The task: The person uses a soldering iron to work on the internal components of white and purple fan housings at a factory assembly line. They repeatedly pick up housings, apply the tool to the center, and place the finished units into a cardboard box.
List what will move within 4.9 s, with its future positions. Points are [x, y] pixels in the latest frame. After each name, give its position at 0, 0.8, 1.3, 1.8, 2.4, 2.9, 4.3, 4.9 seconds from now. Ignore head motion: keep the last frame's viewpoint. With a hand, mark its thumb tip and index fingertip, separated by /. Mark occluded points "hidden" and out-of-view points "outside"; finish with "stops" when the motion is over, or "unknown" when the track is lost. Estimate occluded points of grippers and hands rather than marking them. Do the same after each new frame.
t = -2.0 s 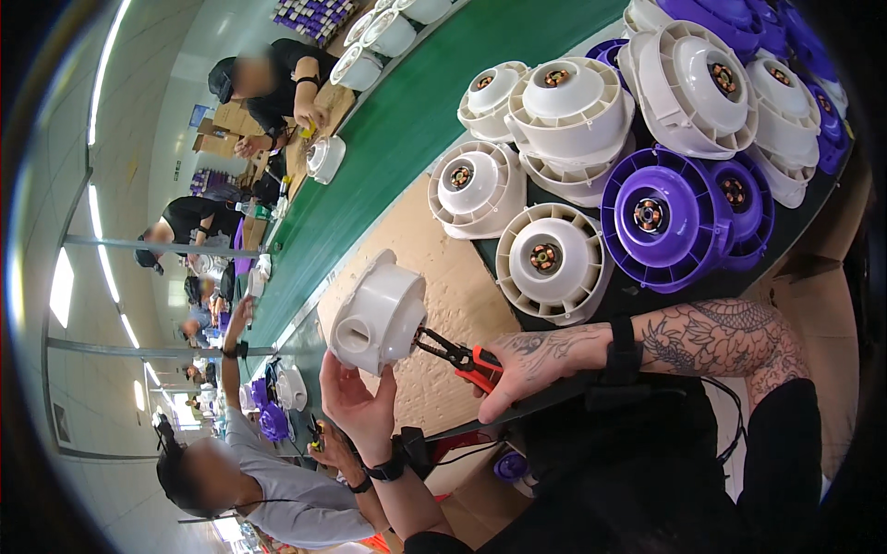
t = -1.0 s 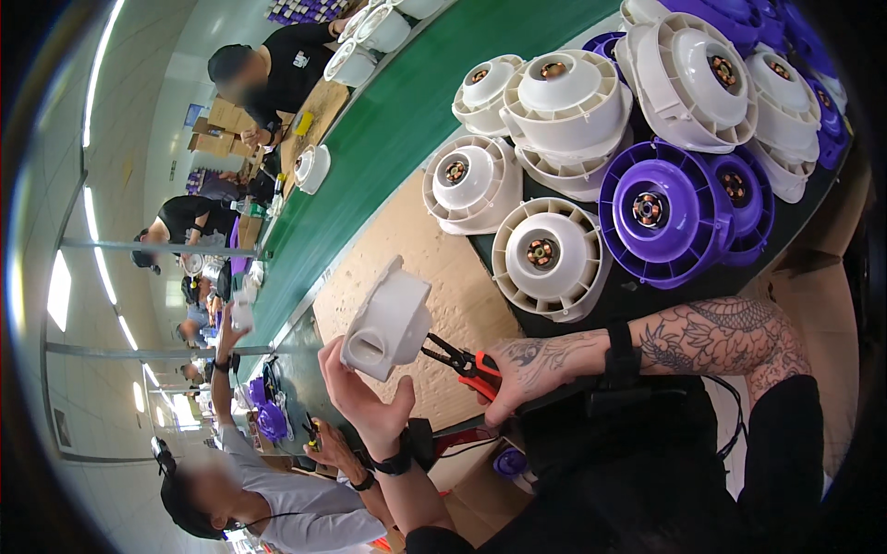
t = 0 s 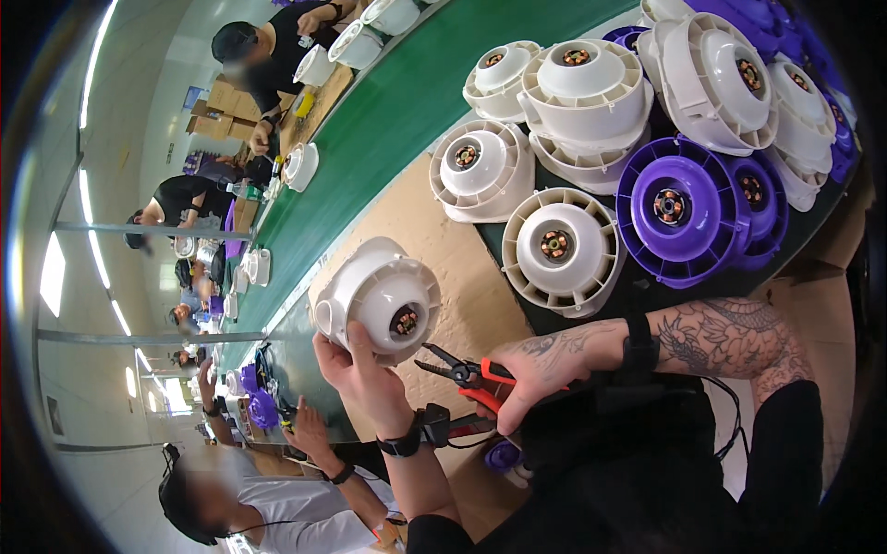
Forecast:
orange-handled pliers: [475, 378] [475, 367] [479, 371] [483, 365] [486, 373] [491, 380] [486, 382] [499, 391]
white fan housing: [378, 303] [377, 310] [383, 323] [397, 315] [394, 320] [400, 331] [389, 328] [376, 312]
small copper-wound motor stator: [403, 321] [417, 332] [426, 346] [430, 347] [435, 347] [437, 359] hidden [435, 365]
left hand: [350, 324]/[339, 311] [368, 351]/[340, 343] [376, 369]/[336, 355] [401, 350]/[341, 336] [418, 356]/[333, 330] [412, 368]/[329, 345] [401, 348]/[348, 348] [327, 305]/[350, 292]
right hand: [505, 429]/[499, 407] [490, 425]/[493, 408] [490, 426]/[498, 412] [493, 417]/[510, 393] [505, 423]/[506, 407] [506, 435]/[513, 410] [508, 432]/[502, 417] [524, 449]/[513, 431]

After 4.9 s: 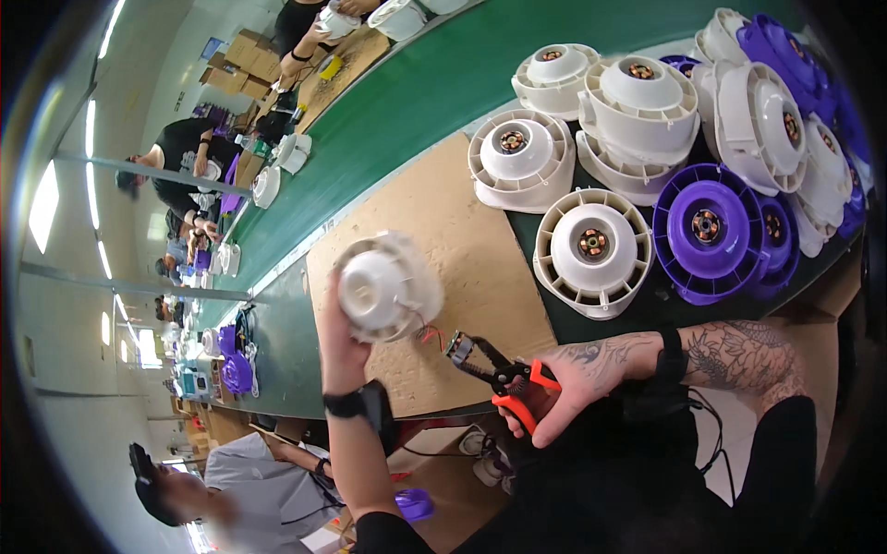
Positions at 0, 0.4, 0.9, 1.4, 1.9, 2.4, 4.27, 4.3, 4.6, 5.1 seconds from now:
orange-handled pliers: [513, 384] [519, 378] [525, 393] [529, 402] [521, 405] [541, 412] [597, 344] [595, 342] [587, 337] [581, 335]
white fan housing: [385, 287] [408, 269] [408, 269] [408, 269] [308, 186] [250, 228] stops
small copper-wound motor stator: [459, 348] [466, 339] [433, 248] [395, 137] [285, 169] stops
left hand: [332, 272]/[357, 262] [460, 345]/[465, 310] [456, 260]/[442, 243] [403, 139]/[376, 141] [348, 186]/[334, 192] [444, 355]/[446, 340] [572, 473]/[578, 474] [572, 472]/[578, 474] [575, 481]/[577, 483] [563, 480]/[569, 478]
right hand: [535, 445]/[519, 427] [544, 438]/[512, 415] [557, 439]/[521, 423] [560, 440]/[527, 432] [553, 446]/[525, 438] [571, 443]/[530, 434] [642, 360]/[584, 363] [641, 358]/[583, 363] [631, 356]/[582, 360] [633, 371]/[582, 358]

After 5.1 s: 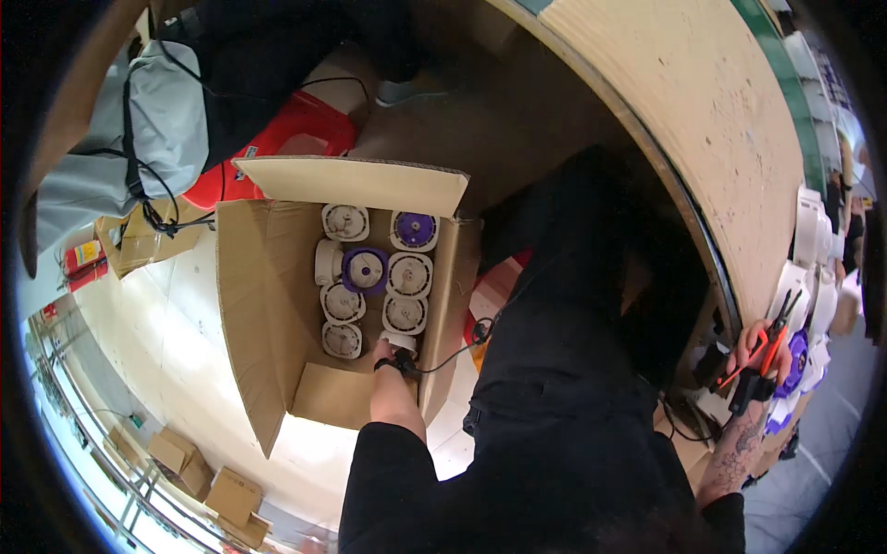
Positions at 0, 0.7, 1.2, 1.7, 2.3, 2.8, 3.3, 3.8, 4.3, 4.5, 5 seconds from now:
orange-handled pliers: [771, 337] [771, 330] [763, 338] [774, 340] [796, 305] [788, 302] [794, 306] [792, 311] [781, 303] [788, 307] [793, 301]
white fan housing: [398, 345] [397, 345] [346, 314] [672, 254] [833, 212] [839, 231] [840, 238] [832, 235] [831, 241] [839, 234] [833, 228]
left hand: [386, 337]/[390, 338] [390, 331]/[395, 333] [331, 340]/[332, 321] [666, 308]/[648, 182] [847, 216]/[843, 182] [851, 246]/[849, 205] [846, 267]/[853, 212] [840, 271]/[841, 203] [835, 280]/[841, 209] [839, 279]/[856, 211] [834, 265]/[847, 201]
right hand: [777, 388]/[749, 342] [784, 375]/[753, 333] [772, 384]/[740, 347] [768, 391]/[743, 357] [791, 369]/[771, 323] [790, 366]/[760, 324] [795, 363]/[762, 334] [796, 363]/[761, 338] [778, 364]/[752, 333] [780, 368]/[763, 342] [794, 343]/[778, 321]

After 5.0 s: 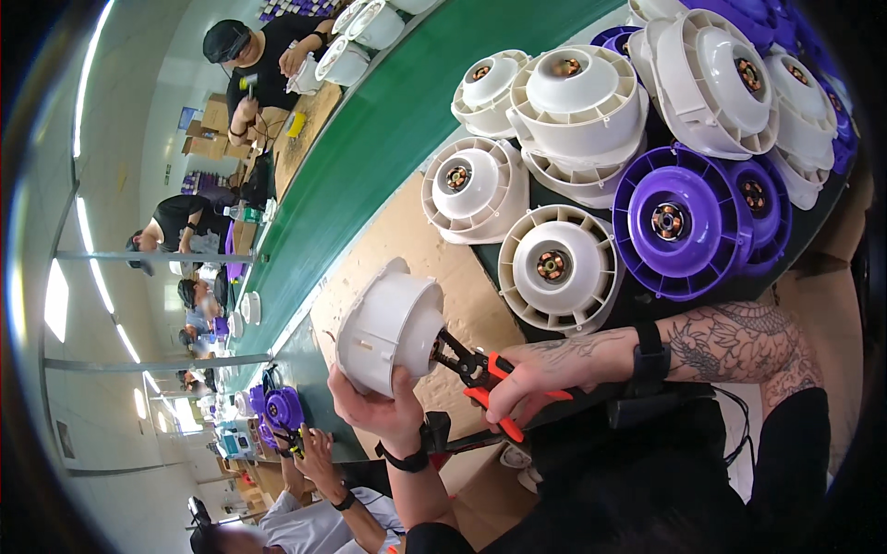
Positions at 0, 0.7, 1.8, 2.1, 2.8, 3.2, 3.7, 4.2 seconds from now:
orange-handled pliers: [482, 373] [486, 397] [495, 379] [501, 381] [506, 387] [503, 400] [495, 374] [494, 341]
white fan housing: [391, 328] [394, 342] [410, 333] [415, 335] [414, 337] [380, 338] [367, 318] [357, 335]
left hand: [404, 365]/[350, 353] [369, 357]/[356, 339] [407, 365]/[366, 339] [419, 365]/[372, 345] [432, 362]/[375, 349] [364, 354]/[350, 345] [344, 316]/[344, 311] [339, 331]/[340, 318]
right hand: [491, 418]/[488, 411] [498, 449]/[518, 426] [489, 420]/[529, 409] [496, 415]/[526, 413] [519, 427]/[518, 411] [524, 440]/[519, 420] [513, 403]/[493, 370] [510, 366]/[487, 333]

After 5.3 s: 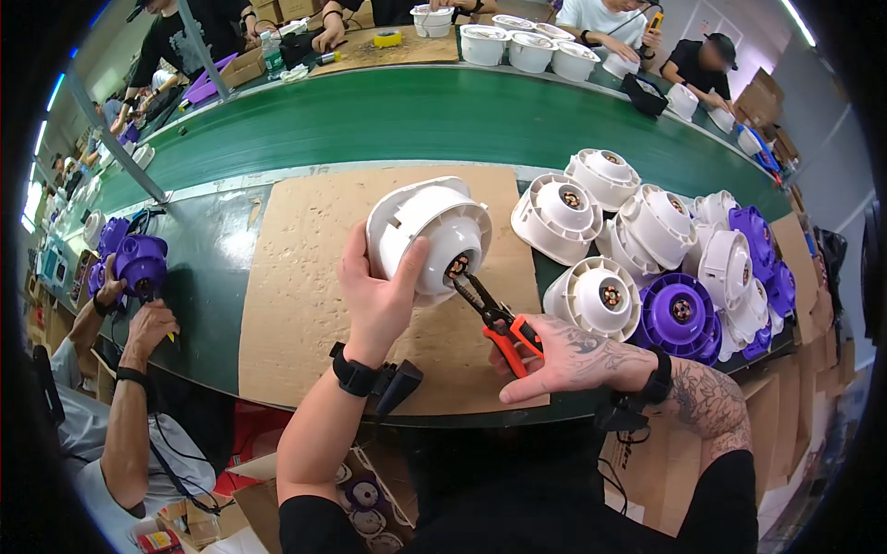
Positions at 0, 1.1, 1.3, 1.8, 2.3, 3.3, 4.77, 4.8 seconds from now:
orange-handled pliers: [502, 324] [502, 314] [504, 315] [504, 315] [501, 319] [480, 306] [495, 318] [495, 320]
white fan housing: [428, 240] [436, 238] [437, 239] [440, 239] [439, 240] [393, 220] [420, 241] [423, 243]
left hand: [421, 239]/[400, 222] [439, 253]/[407, 229] [440, 254]/[405, 229] [448, 264]/[408, 232] [448, 265]/[408, 231] [378, 239]/[352, 223] [398, 221]/[392, 217] [401, 223]/[394, 219]
right hand: [504, 399]/[497, 344] [503, 387]/[510, 343] [502, 387]/[508, 344] [505, 386]/[506, 340] [501, 385]/[516, 344] [494, 369]/[458, 343] [558, 352]/[532, 322] [562, 352]/[537, 325]

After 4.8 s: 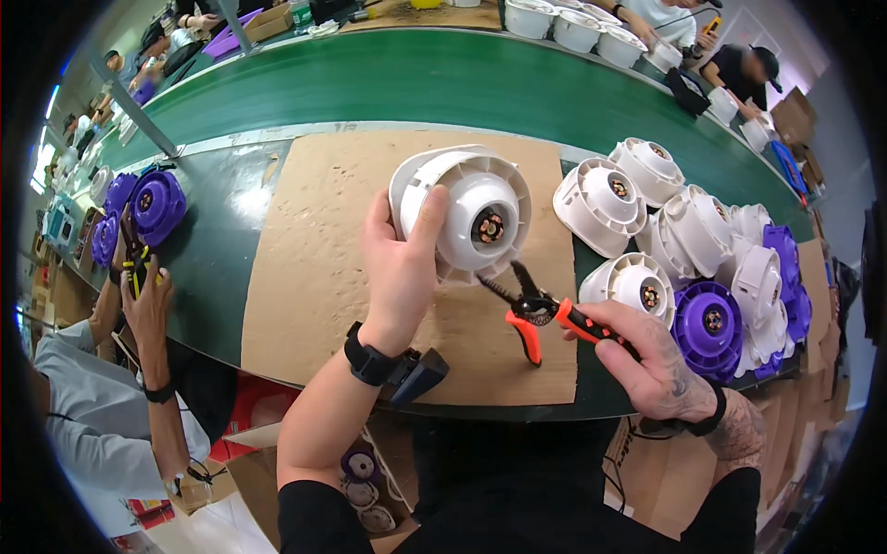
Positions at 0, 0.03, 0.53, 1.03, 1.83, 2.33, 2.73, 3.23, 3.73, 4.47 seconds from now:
orange-handled pliers: [538, 309] [537, 312] [509, 355] [508, 350] [546, 319] [546, 322] [544, 319] [554, 321] [550, 328] [531, 347]
white fan housing: [460, 213] [464, 216] [459, 212] [453, 211] [466, 212] [472, 211] [474, 210] [480, 213] [482, 217] [489, 233]
left hand: [439, 189]/[430, 183] [442, 191]/[432, 185] [435, 183]/[429, 179] [431, 180]/[425, 176] [456, 201]/[432, 182] [458, 216]/[435, 192] [461, 220]/[435, 193] [477, 239]/[435, 199] [480, 252]/[435, 202] [479, 258]/[443, 210]
right hand: [601, 354]/[577, 318] [605, 354]/[582, 321] [531, 390]/[517, 341] [526, 417]/[503, 343] [552, 394]/[538, 351] [551, 393]/[545, 356] [550, 383]/[538, 354] [561, 365]/[552, 363] [554, 375]/[541, 374] [548, 389]/[516, 384]

